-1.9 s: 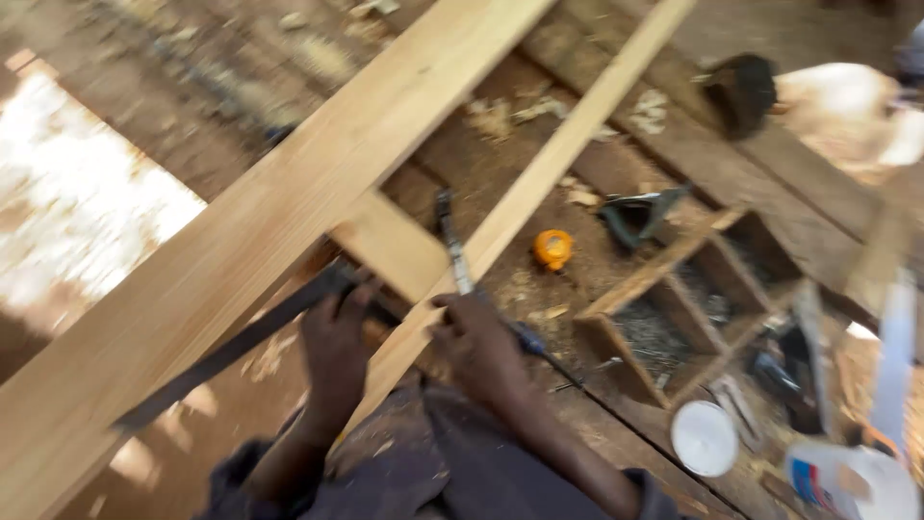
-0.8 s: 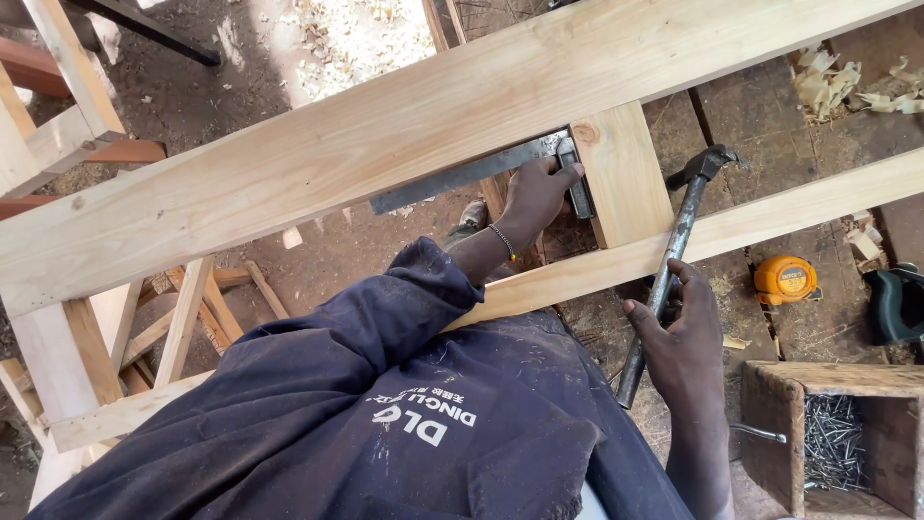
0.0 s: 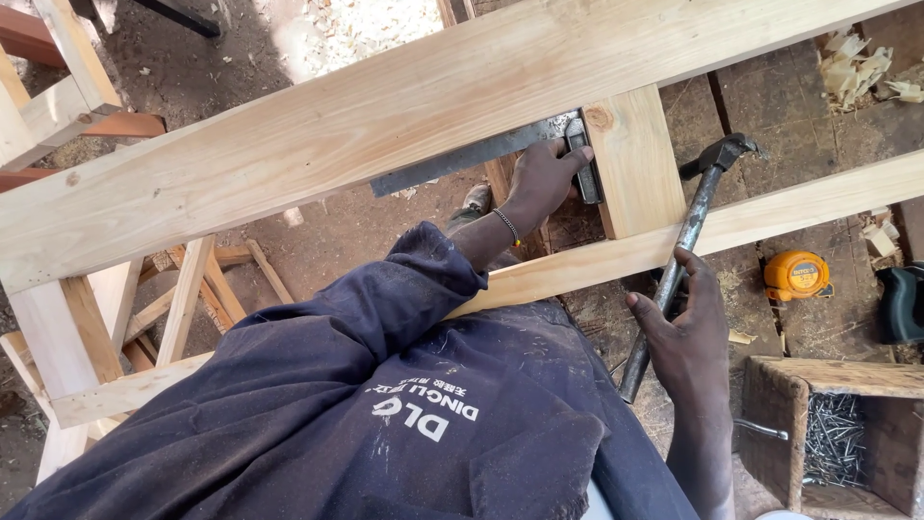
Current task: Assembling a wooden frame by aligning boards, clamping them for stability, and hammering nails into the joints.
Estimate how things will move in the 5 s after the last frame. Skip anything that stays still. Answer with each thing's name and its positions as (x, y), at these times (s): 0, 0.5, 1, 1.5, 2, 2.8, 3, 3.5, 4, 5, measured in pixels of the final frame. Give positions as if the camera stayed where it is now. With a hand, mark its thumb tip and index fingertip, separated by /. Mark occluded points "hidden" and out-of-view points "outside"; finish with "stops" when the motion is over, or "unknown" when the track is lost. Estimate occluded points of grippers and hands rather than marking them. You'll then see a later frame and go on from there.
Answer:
metal claw hammer: (684, 248) (693, 244) (768, 219) (743, 206) (747, 206) (731, 224) (728, 221) (733, 212) (736, 204) (823, 178)
left hand: (589, 145)/(567, 142) (588, 149)/(568, 147) (589, 150)/(574, 169) (588, 151)/(564, 171) stops
right hand: (630, 288)/(682, 246) (672, 288)/(717, 248) (765, 249)/(766, 212) (759, 235)/(751, 187) (746, 240)/(740, 194) (725, 260)/(739, 216) (722, 259)/(736, 213) (729, 247)/(731, 201) (733, 248)/(745, 196) (798, 226)/(823, 179)

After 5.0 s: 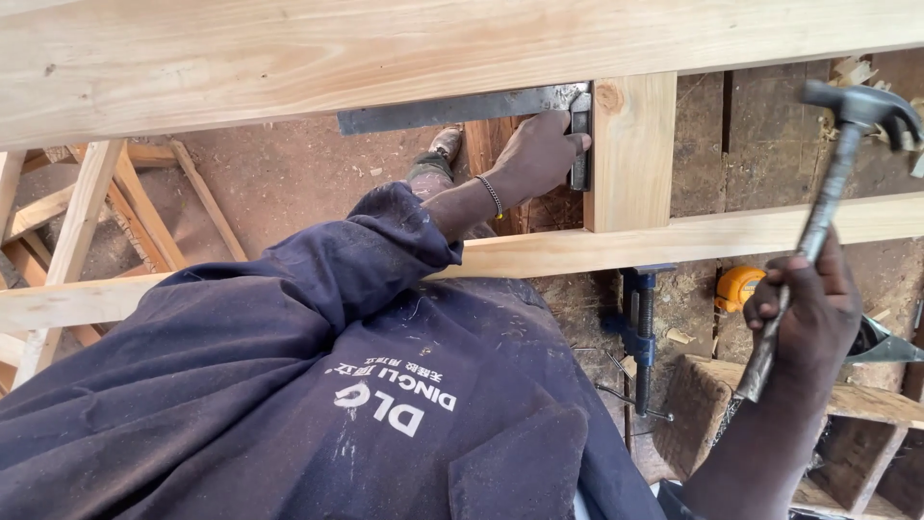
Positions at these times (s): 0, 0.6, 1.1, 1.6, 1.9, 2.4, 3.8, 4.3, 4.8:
metal claw hammer: (820, 220) (716, 226) (714, 237) (746, 250) (645, 272) (569, 315) (727, 219) (738, 217) (730, 223)
right hand: (784, 263)/(817, 219) (704, 269)/(728, 216) (696, 280)/(725, 231) (710, 283)/(700, 278) (632, 350)/(654, 317) (561, 344)/(528, 289) (734, 213)/(736, 172) (740, 218)/(749, 179) (725, 226)/(733, 184)

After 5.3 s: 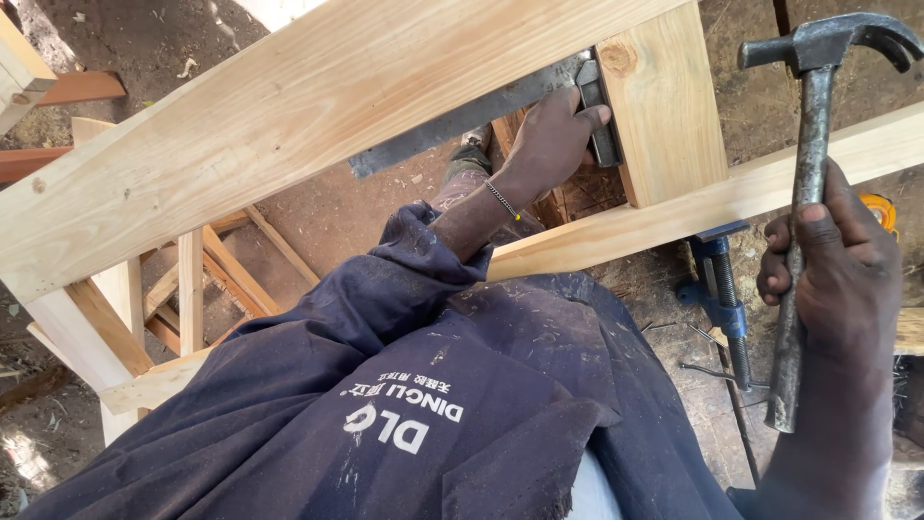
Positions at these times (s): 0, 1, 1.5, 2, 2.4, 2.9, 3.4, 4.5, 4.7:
metal try square: (476, 113) (480, 107) outside outside outside outside outside outside outside
metal claw hammer: (808, 195) outside (922, 215) outside outside outside outside outside outside
blue bar clamp with screw handle: (728, 309) (728, 309) (728, 309) (740, 309) (735, 309) (724, 304) (714, 296) (734, 316) (734, 316)
left hand: (604, 107)/(571, 121) (610, 103)/(596, 103) (784, 177)/(747, 179) (807, 81)/(808, 81) (832, 130)/(808, 119) (812, 134)/(789, 126) (815, 131)/(797, 122) (816, 133)/(794, 128) (814, 134)/(787, 127)
right hand: (802, 202)/(817, 148) outside (905, 215)/outside (798, 376)/(837, 364) (787, 384)/(821, 383) (788, 364)/(768, 362) (745, 362)/(743, 362) outside/(922, 249) outside

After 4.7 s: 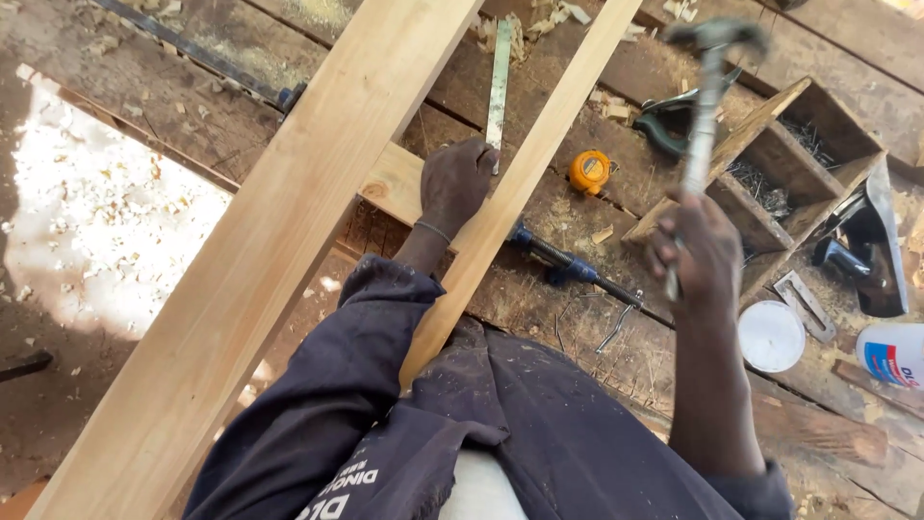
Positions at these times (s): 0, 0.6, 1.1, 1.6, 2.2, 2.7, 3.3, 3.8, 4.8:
metal try square: (498, 94) (502, 115) stops
metal claw hammer: (700, 142) (796, 427) (727, 480) (640, 469) (652, 505) (639, 492) (588, 491) (578, 484) (572, 457)
left hand: (499, 154)/(490, 160) (496, 150)/(482, 174) (508, 154)/(485, 175) (582, 254)/(573, 275) (572, 332)/(601, 327) (594, 318)/(603, 321) (627, 293)/(636, 304) (630, 296)/(618, 313) (623, 294)/(621, 313)
right hand: (685, 201)/(669, 197) outside/(846, 391) outside outside outside outside outside outside outside/(562, 515)

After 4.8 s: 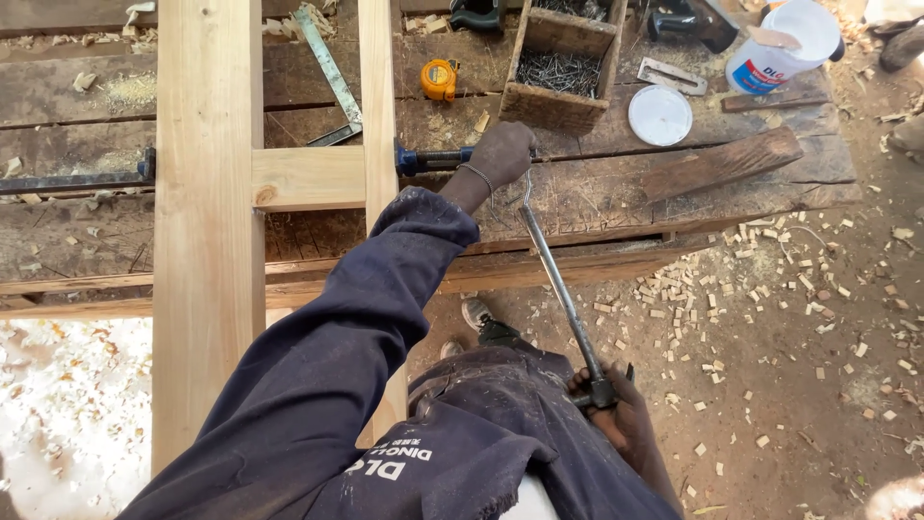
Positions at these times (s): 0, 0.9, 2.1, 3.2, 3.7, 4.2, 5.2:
metal claw hammer: (567, 306) (552, 288) (549, 232) (564, 91) (562, 85) (561, 81) (659, 129)
blue bar clamp with screw handle: (459, 157) (456, 159) (415, 147) (446, 149) (479, 167) (499, 178) (460, 148)
left hand: (515, 151)/(521, 164) (528, 145)/(528, 159) (354, 100)/(353, 131) (346, 101)/(348, 127) (347, 102)/(351, 125) (347, 105)/(354, 124) (340, 87)/(352, 115)
right hand: (615, 368)/(592, 358) (574, 374)/(559, 357) (636, 298)/(581, 244) (616, 26)/(597, 55) unknown

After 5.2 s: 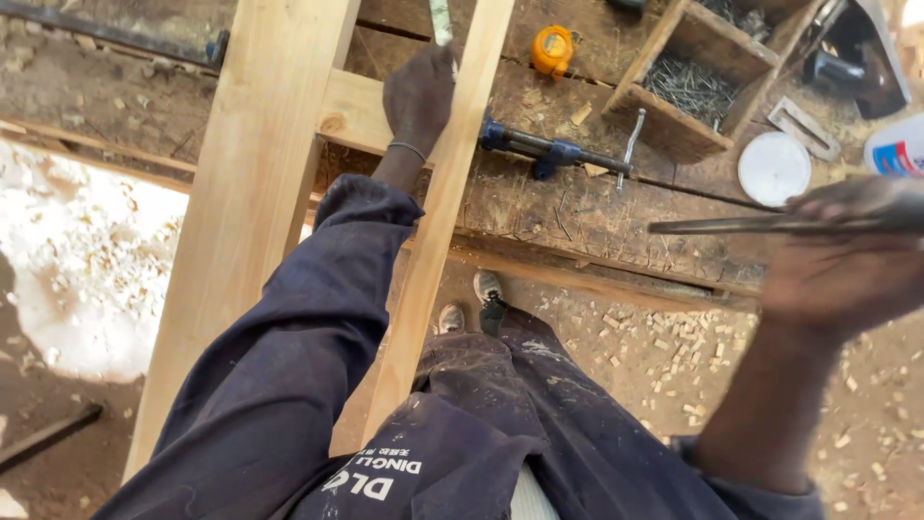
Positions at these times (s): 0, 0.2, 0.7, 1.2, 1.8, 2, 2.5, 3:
metal claw hammer: (794, 225) (757, 322) (669, 386) (622, 324) (589, 290) stops
blue bar clamp with screw handle: (557, 153) (557, 153) (531, 147) (538, 150) (535, 150) (527, 150) (585, 163) (555, 151)
left hand: (446, 39)/(446, 72) (484, 29)/(497, 46) (641, 120)/(628, 118) (627, 119)/(630, 119) (630, 121)/(635, 125) (632, 129)/(632, 132) (623, 111)/(612, 117) (462, 59)/(433, 97)
right hand: outside/(877, 211) (895, 404)/(819, 334) (712, 462)/(699, 444) (644, 411)/(639, 391) (586, 360)/(573, 351) (584, 353)/(569, 346) (585, 363)/(563, 354) (583, 362)/(570, 349)

